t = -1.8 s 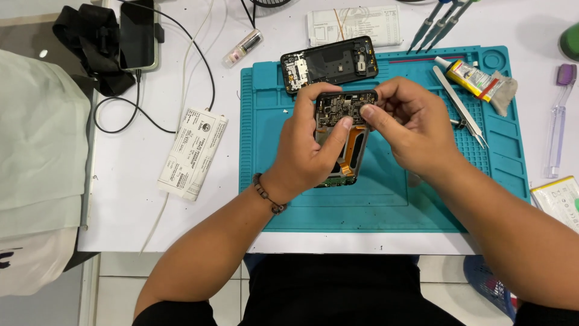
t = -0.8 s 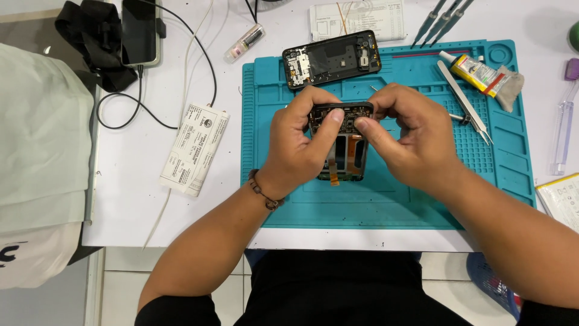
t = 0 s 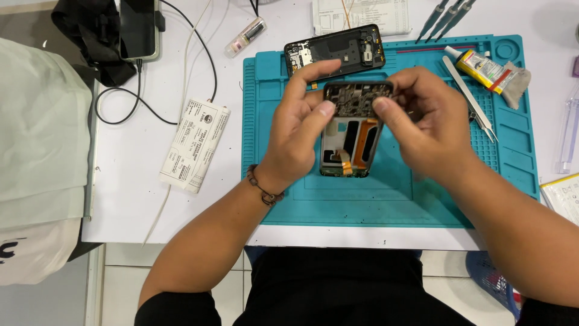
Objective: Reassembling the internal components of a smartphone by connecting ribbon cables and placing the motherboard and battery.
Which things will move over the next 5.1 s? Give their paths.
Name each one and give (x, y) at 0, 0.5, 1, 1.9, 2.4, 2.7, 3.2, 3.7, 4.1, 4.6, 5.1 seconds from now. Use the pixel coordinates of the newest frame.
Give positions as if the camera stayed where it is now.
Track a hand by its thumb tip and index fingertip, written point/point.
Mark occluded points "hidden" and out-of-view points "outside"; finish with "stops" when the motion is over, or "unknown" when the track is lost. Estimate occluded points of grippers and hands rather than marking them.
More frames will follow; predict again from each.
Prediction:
open smartphone chassis with orange ribbon cable: (352, 132) (359, 124) (356, 123) (349, 134) (344, 129) (347, 130) (348, 132) (349, 133) (347, 130) (340, 131) (338, 133)
black phone motherboard: (356, 101) (367, 88) (364, 92) (350, 103) (339, 98) (342, 102) (345, 104) (345, 105) (340, 100) (329, 95) (331, 100)
left hand: (330, 104)/(339, 68) (337, 107)/(339, 76) (337, 104)/(336, 83) (349, 112)/(344, 94) (340, 110)/(326, 89) (344, 113)/(330, 95) (346, 116)/(333, 100) (347, 118)/(334, 102) (343, 111)/(328, 91) (342, 105)/(325, 78) (343, 110)/(325, 83)
right hand: (380, 101)/(383, 95) (391, 86)/(398, 83) (386, 92)/(393, 91) (374, 101)/(379, 96) (362, 116)/(364, 92) (365, 113)/(367, 100) (367, 113)/(365, 103) (366, 115)/(366, 107) (366, 108)/(363, 102) (367, 114)/(358, 92) (365, 111)/(365, 107)

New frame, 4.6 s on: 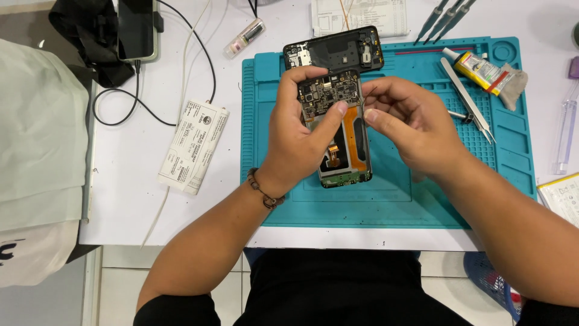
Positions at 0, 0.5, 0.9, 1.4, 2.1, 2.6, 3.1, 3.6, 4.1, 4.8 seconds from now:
black phone motherboard: (329, 95) (331, 101) (333, 102) (339, 108) (334, 104) (334, 104) (330, 112) (331, 121) (337, 129) (343, 137)
left hand: (342, 105)/(325, 78) (343, 111)/(326, 84) (345, 111)/(328, 84) (348, 118)/(336, 91) (347, 114)/(330, 86) (346, 115)/(331, 85) (348, 112)/(327, 102) (349, 120)/(328, 108) (355, 130)/(331, 117) (357, 135)/(338, 122)
right hand: (367, 114)/(357, 93) (365, 112)/(365, 107) (367, 112)/(366, 108) (363, 118)/(370, 117) (362, 112)/(370, 90) (362, 110)/(367, 95) (358, 119)/(368, 105) (358, 128)/(370, 120) (373, 125)/(380, 120) (373, 126)/(377, 118)

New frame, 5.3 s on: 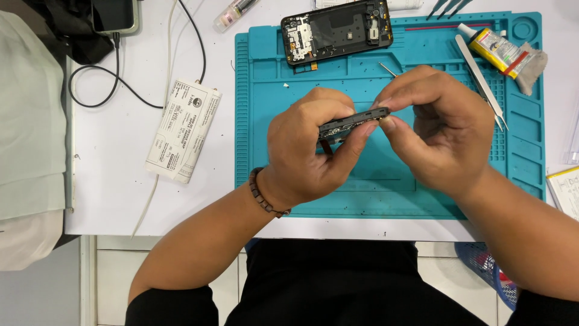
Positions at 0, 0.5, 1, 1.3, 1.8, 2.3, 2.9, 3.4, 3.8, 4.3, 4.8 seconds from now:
open smartphone chassis with orange ribbon cable: (350, 125) (352, 125) (332, 120) (332, 104) (347, 111) (353, 105) (352, 108) (353, 120) (359, 123) (358, 127) (325, 103)
black phone motherboard: (351, 128) (351, 129) (325, 98) (313, 68) (311, 82) (313, 80) (335, 68) (355, 88) (362, 95) (361, 98) (314, 60)
left hand: (369, 128)/(348, 112) (369, 126)/(348, 113) (346, 90)/(323, 79) (325, 64)/(308, 56) (329, 76)/(322, 54) (329, 75)/(330, 50) (336, 85)/(327, 40) (351, 105)/(353, 64) (357, 117)/(363, 68) (354, 115)/(356, 85) (311, 75)/(300, 49)
right hand: (382, 115)/(390, 107) (383, 115)/(389, 106) (363, 110)/(366, 71) (360, 106)/(355, 102) (368, 86)/(358, 83) (385, 71)/(382, 75) (393, 60)/(384, 83) (368, 97)/(372, 74) (372, 104)/(388, 81) (370, 108)/(395, 81) (382, 56)/(390, 39)

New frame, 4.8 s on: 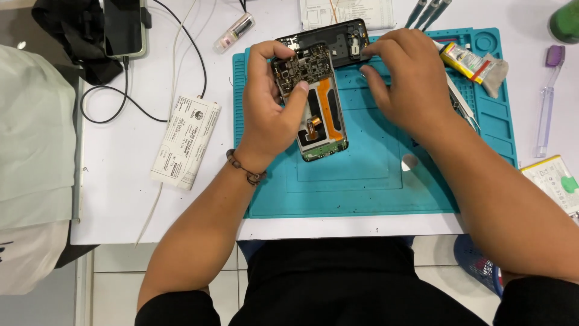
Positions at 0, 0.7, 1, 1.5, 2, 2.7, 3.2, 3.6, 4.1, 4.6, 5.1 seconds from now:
open smartphone chassis with orange ribbon cable: (314, 105) (312, 108) (319, 113) (330, 119) (341, 127) (348, 127) (353, 125) (354, 126) (352, 129) (348, 127) (349, 123)
black phone motherboard: (303, 69) (306, 76) (316, 82) (329, 88) (339, 92) (350, 100) (358, 108) (360, 110) (358, 110) (353, 106) (354, 103)
tiny black phone component: hidden hidden hidden hidden (373, 62) (373, 73) (371, 79) (367, 89) (365, 88) hidden hidden
left hand: (301, 83)/(290, 60) (303, 88)/(296, 66) (312, 95)/(307, 70) (324, 101)/(320, 77) (335, 108)/(329, 80) (345, 116)/(345, 93) (349, 115)/(356, 104) (349, 118)/(355, 107) (345, 118)/(354, 105) (342, 117)/(350, 98) (344, 113)/(352, 97)
right hand: (364, 67)/(369, 52) (333, 44)/(334, 37) (344, 51)/(342, 45) (385, 38)/(380, 29) (377, 59)/(382, 56) (378, 63)/(379, 58) (377, 74)/(377, 71) (371, 87)/(373, 83) stops

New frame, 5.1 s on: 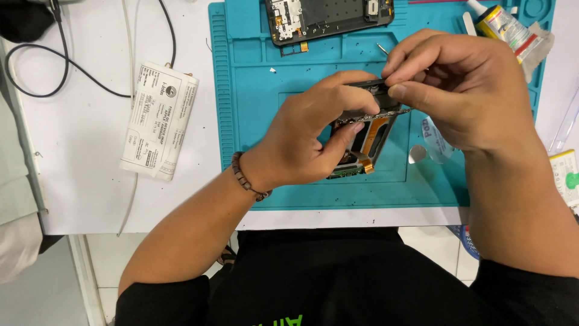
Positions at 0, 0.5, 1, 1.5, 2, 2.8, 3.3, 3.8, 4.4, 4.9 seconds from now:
open smartphone chassis with orange ribbon cable: (362, 134) (362, 135) (365, 134) (396, 129) (399, 135) (378, 108) (385, 107) (398, 113) (394, 110) (373, 108)
black phone motherboard: (373, 115) (372, 117) (375, 115) (365, 113) (352, 123) (381, 104) (379, 105) (374, 114) (382, 103) (375, 92)
left hand: (357, 122)/(372, 113) (355, 122)/(371, 115) (357, 120)/(375, 112) (364, 120)/(358, 101) (356, 125)/(345, 109) (367, 108)/(365, 96) (369, 110)/(363, 94) (366, 120)/(360, 100) (370, 112)/(361, 92) (366, 104)/(354, 74)
right hand: (389, 90)/(397, 83) (388, 86)/(396, 83) (390, 88)/(396, 76) (417, 79)/(425, 77) (435, 90)/(444, 91) (391, 79)/(397, 75) (395, 79)/(399, 70) (413, 84)/(416, 74) (415, 65)/(407, 70) (393, 82)/(387, 76)

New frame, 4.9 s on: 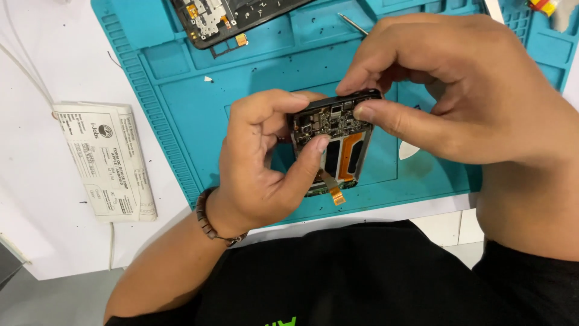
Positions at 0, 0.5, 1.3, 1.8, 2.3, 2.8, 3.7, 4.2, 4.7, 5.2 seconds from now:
open smartphone chassis with orange ribbon cable: (333, 147) (326, 153) (323, 161) (318, 161) (314, 154) (315, 149) (310, 180) (307, 173) (297, 173) (297, 174)
black phone motherboard: (333, 122) (326, 124) (324, 129) (321, 129) (313, 116) (310, 110) (306, 141) (300, 132) (286, 132) (285, 132)
left hand: (323, 140)/(297, 103) (313, 132)/(301, 89) (308, 142)/(306, 105) (305, 142)/(304, 108) (289, 136)/(286, 95) (287, 133)/(285, 85) (271, 158)/(287, 125) (292, 159)/(291, 123) (284, 142)/(286, 106) (285, 145)/(284, 106)
right hand: (357, 105)/(348, 93) (348, 110)/(347, 97) (339, 112)/(339, 96) (345, 103)/(341, 93) (339, 105)/(333, 76) (342, 97)/(331, 72) (336, 121)/(323, 99) (328, 115)/(318, 91) (325, 48)/(317, 14) (214, 9)/outside

